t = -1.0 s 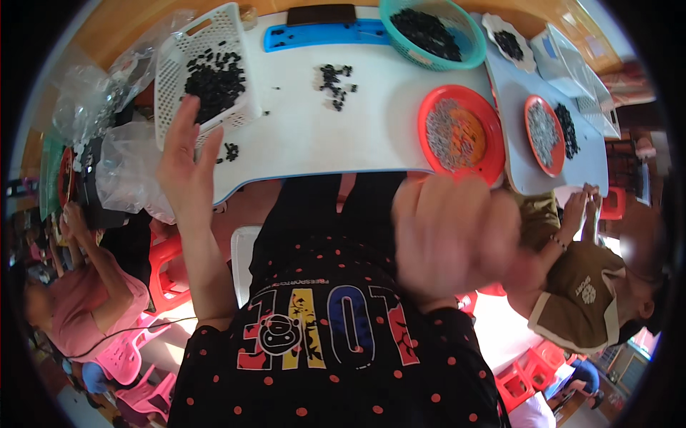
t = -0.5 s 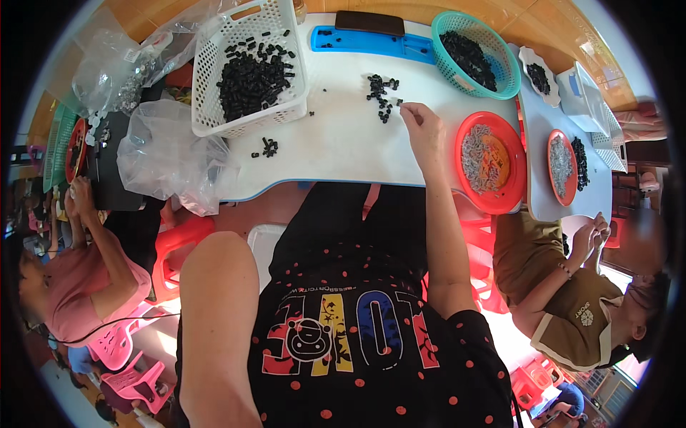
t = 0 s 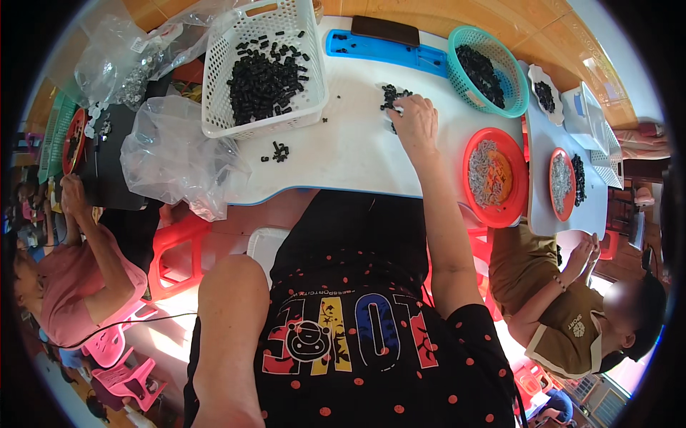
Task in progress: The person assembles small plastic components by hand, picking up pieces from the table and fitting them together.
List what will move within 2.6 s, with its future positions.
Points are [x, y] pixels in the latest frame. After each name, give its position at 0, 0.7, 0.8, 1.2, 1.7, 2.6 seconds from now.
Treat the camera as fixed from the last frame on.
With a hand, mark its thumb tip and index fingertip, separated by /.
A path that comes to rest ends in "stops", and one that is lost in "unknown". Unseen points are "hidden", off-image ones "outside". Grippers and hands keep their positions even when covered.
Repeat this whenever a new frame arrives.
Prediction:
right hand: [392, 113]/[396, 107] [402, 180]/[404, 168] [401, 193]/[403, 182] [426, 216]/[425, 209] [502, 215]/[505, 214] [488, 203]/[491, 200]

